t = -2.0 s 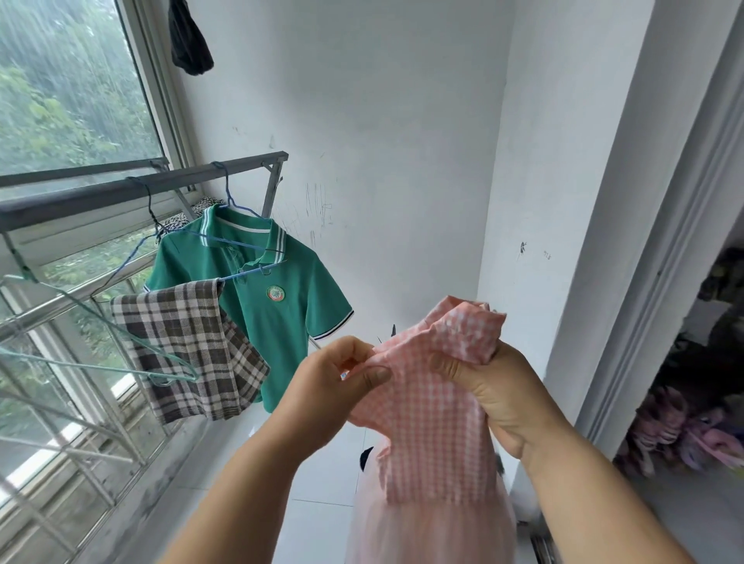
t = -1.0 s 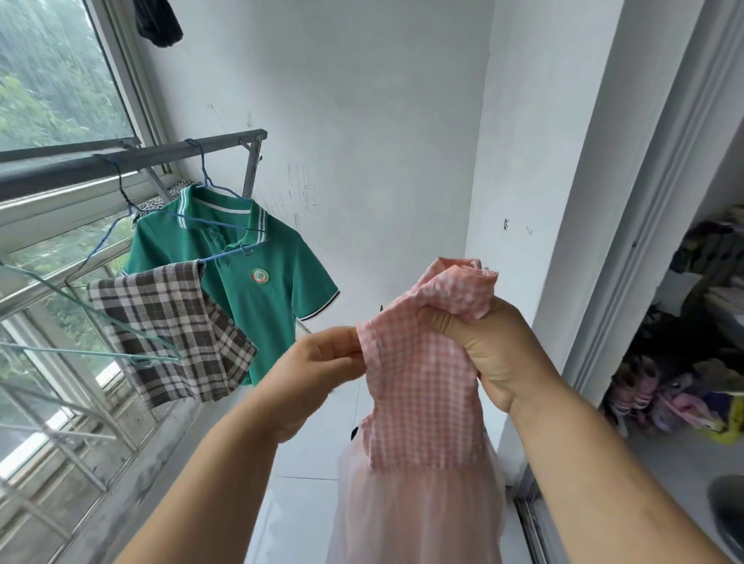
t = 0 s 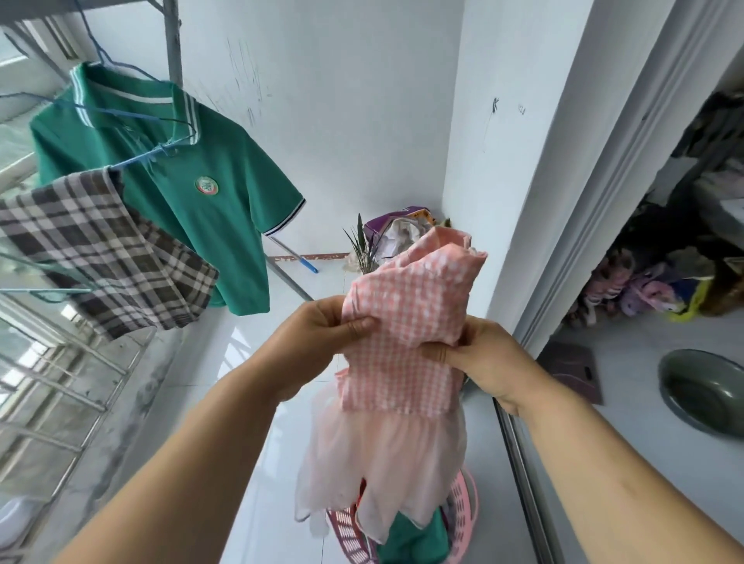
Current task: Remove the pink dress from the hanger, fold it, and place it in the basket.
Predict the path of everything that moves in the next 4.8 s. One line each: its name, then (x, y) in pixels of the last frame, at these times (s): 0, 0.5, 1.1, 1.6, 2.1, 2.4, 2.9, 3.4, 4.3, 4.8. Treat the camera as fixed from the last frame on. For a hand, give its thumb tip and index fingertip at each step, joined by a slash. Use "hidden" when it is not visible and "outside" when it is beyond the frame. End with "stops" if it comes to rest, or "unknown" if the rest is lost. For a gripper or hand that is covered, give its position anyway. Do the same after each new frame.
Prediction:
pink gingham dress with tulle skirt: (398, 378) (392, 360) (400, 416) (401, 466) (398, 477) (399, 484) (406, 475) (403, 478) (396, 494) (399, 486)
left hand: (373, 325)/(381, 320) (383, 375)/(398, 366) (387, 480)/(398, 477) (387, 513)/(388, 526) (391, 533)/(384, 545) (392, 536)/(381, 555) (398, 532)/(397, 541) (388, 528)/(378, 529) (385, 553)/(373, 545) (425, 515)/(428, 537)
right hand: (415, 349)/(416, 327) (420, 388)/(421, 368) (417, 501)/(424, 495) (425, 538)/(428, 545) outside/(426, 531) outside/(429, 550) (443, 538)/(436, 526) (437, 538)/(432, 523) outside (435, 550)/(425, 549)

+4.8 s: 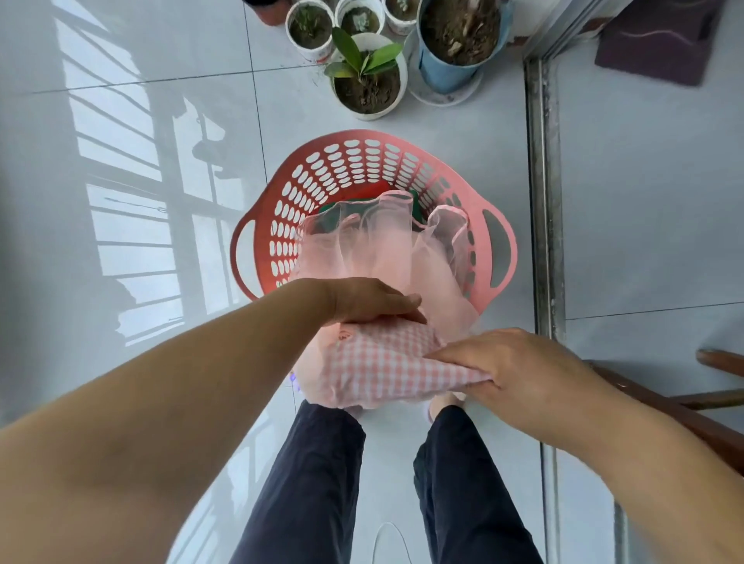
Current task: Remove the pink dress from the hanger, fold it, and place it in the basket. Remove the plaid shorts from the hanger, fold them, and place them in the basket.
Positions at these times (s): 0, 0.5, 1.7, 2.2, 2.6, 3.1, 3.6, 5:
pink gingham dress with tulle skirt: (384, 331) (374, 279) (361, 263) (315, 239) (315, 239) (315, 239) (315, 239) hidden
pink plastic laundry basket: (372, 233) (372, 233) (372, 233) (372, 233) (361, 248) (346, 208) (309, 206) hidden
left hand: (425, 298)/(427, 325) (335, 280)/(348, 294) (327, 273)/(306, 256) (267, 243)/(226, 218) (272, 227)/(269, 237) (248, 196)/(246, 189) (25, 92)/(60, 82) unknown
right hand: (452, 376)/(431, 374) (413, 264)/(413, 250) (424, 267)/(446, 250) (481, 256)/(503, 219) (483, 259)/(462, 249) (471, 209)/(477, 183) (440, 100)/(417, 88) unknown

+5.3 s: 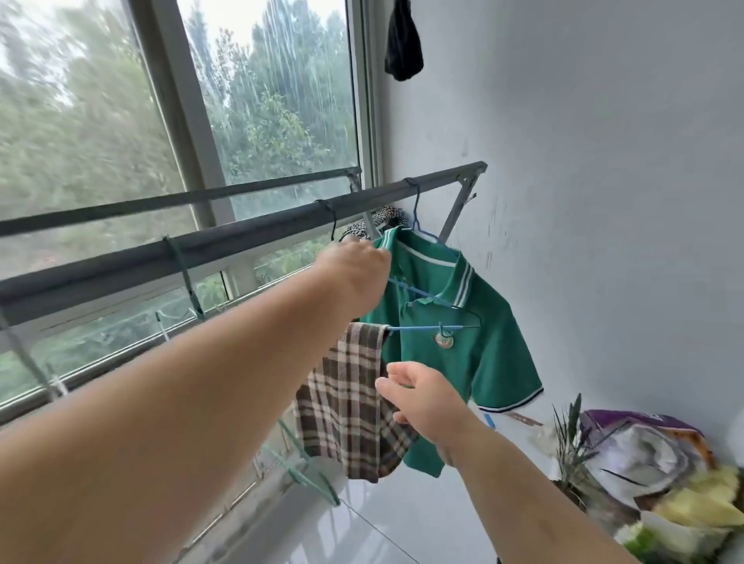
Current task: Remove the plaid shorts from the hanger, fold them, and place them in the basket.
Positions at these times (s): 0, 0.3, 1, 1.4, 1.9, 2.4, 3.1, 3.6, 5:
plaid shorts: (352, 401) (352, 401) (346, 417) (367, 411) (401, 427) (419, 429) (411, 418) (474, 439) outside
blue wire hanger with black hook: (389, 297) (386, 287) (386, 293) (322, 285) (293, 295) (303, 295) (298, 296) (287, 302) (306, 317)
left hand: (368, 273)/(375, 261) (359, 275)/(373, 264) (361, 275)/(363, 279) (362, 275)/(360, 279) (337, 289)/(337, 300) (350, 280)/(351, 291) (345, 286)/(347, 295) (338, 307)/(343, 312) outside/(735, 485)
right hand: (378, 379)/(384, 363) (360, 356)/(374, 348) (346, 330)/(345, 347) (351, 306)/(365, 330) (404, 347)/(396, 358) (446, 348)/(426, 366) (434, 407)/(425, 392) (494, 393)/(472, 372) outside

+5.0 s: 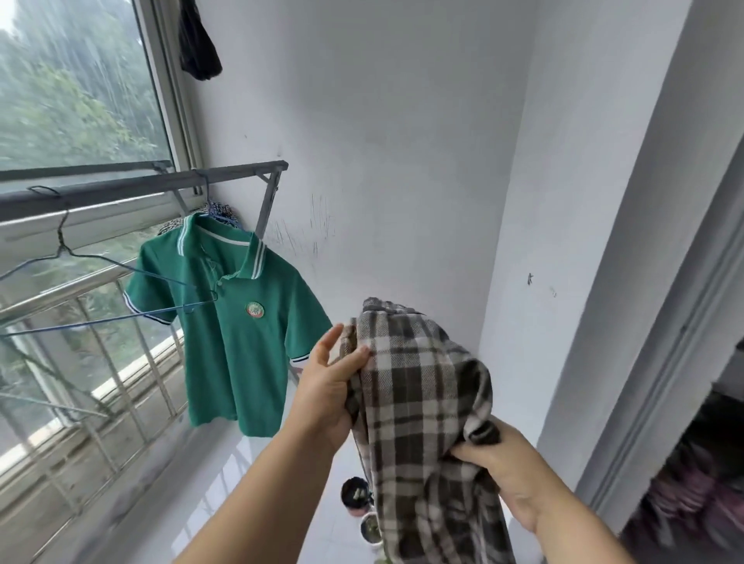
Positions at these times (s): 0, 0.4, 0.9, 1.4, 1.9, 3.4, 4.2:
plaid shorts: (421, 424) (364, 439) (343, 446) (367, 457) (348, 461) (345, 417) (345, 417)
left hand: (371, 353)/(354, 329) (362, 380)/(351, 336) (289, 347)/(346, 367) (321, 374)/(368, 390) (352, 401)/(370, 404) (345, 322)/(338, 315) (330, 322)/(344, 313)
right hand: (445, 452)/(437, 427) (390, 382)/(407, 357) (363, 391)/(378, 363) (392, 392)/(399, 376) (365, 385)/(378, 383) (356, 318)/(366, 321) (361, 369)/(365, 349)

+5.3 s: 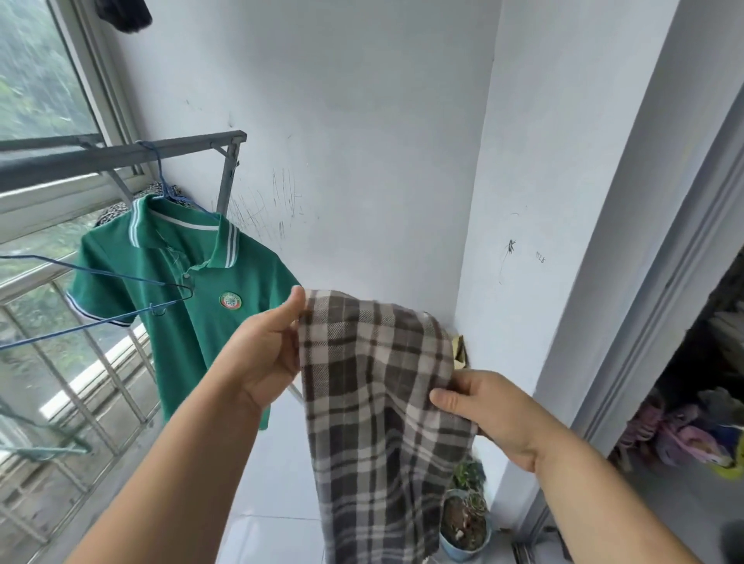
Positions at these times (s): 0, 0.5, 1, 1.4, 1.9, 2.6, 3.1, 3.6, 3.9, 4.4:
plaid shorts: (381, 419) (385, 464) (379, 472) (397, 531) outside outside outside outside outside outside
left hand: (302, 289)/(337, 308) (337, 380)/(352, 395) (330, 401)/(334, 394) (341, 469)/(346, 465) outside outside outside outside outside outside
right hand: (428, 394)/(414, 385) (432, 396)/(432, 385) (432, 430)/(429, 428) (439, 471)/(454, 445) outside outside outside outside outside outside

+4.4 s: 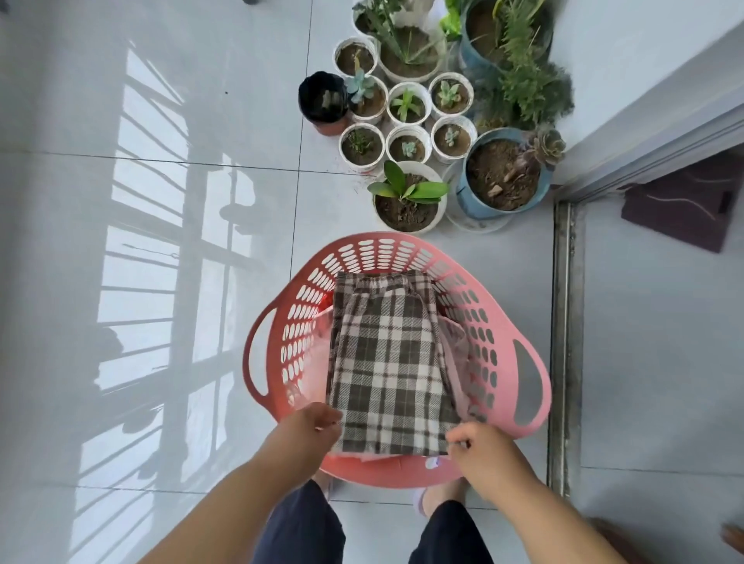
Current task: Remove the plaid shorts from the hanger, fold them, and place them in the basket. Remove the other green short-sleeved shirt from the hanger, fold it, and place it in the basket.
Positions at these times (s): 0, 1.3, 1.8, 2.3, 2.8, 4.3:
plaid shorts: (387, 366) (389, 364) (404, 408) (404, 408) hidden hidden
left hand: (339, 422)/(343, 416) (346, 408)/(347, 411) (361, 384)/(360, 397) unknown
right hand: (454, 444)/(442, 438) (441, 438)/(440, 419) (516, 408)/(495, 388) unknown

